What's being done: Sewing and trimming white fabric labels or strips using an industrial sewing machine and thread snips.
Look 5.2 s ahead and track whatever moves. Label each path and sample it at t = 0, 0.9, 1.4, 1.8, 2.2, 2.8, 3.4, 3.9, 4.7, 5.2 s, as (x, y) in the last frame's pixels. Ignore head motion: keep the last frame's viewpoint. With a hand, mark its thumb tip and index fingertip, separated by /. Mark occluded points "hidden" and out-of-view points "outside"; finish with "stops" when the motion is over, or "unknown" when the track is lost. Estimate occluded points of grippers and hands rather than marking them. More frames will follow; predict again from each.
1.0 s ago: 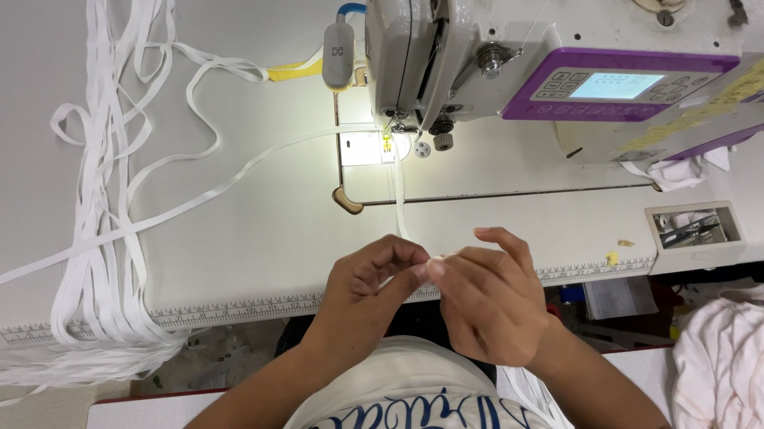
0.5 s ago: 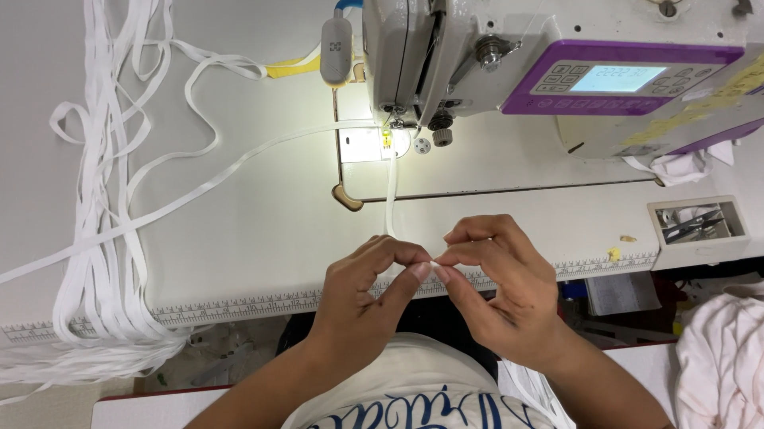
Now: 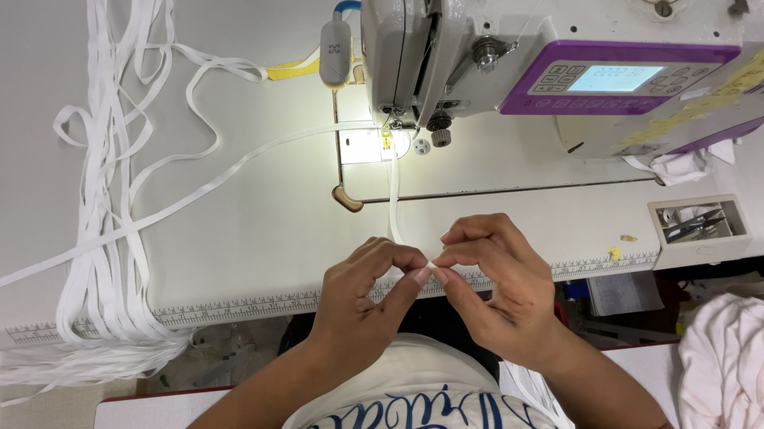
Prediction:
long white fabric strip: (270, 145) (271, 147) (274, 149) (275, 147) (274, 147) (275, 146) (259, 164) (263, 158) stops
left hand: (422, 271)/(423, 274) (402, 261)/(412, 262) (408, 273)/(409, 270) (400, 278)/(400, 283) (393, 258)/(397, 269) (376, 223)/(381, 221) (374, 162)/(369, 169) (365, 157)/(371, 157) (373, 158)/(374, 162) (369, 158)/(365, 160)
right hand: (441, 266)/(439, 262) (438, 280)/(432, 256) (418, 273)/(421, 275) (415, 280)/(417, 282) (409, 261)/(408, 265) (431, 238)/(422, 240) (407, 180)/(392, 171) (406, 177)/(385, 162) (407, 173)/(381, 160) (405, 180)/(382, 162)

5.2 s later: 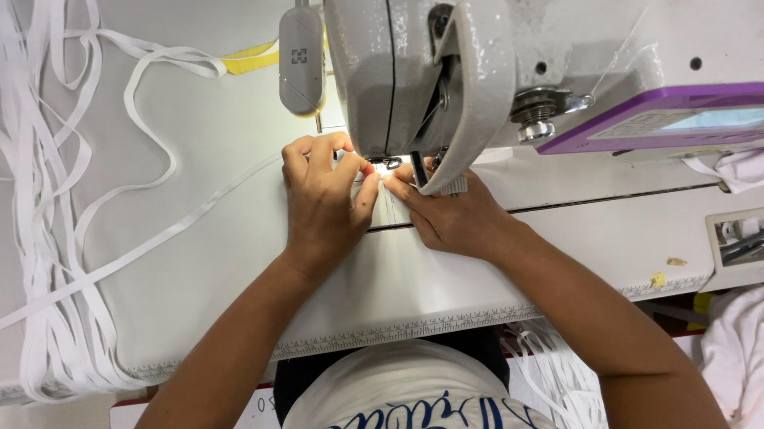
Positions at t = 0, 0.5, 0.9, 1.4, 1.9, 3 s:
long white fabric strip: (236, 184) (241, 180) (245, 177) (248, 174) (249, 175) (254, 172)
left hand: (368, 173)/(363, 178) (372, 182)/(380, 178) (360, 187)/(374, 177) (360, 193)/(371, 183) (344, 188)/(360, 195) (348, 192)/(361, 206)
right hand: (414, 199)/(384, 179) (415, 205)/(382, 182) (412, 197)/(383, 176) (423, 191)/(413, 184) (425, 196)/(421, 183) (437, 184)/(425, 177)

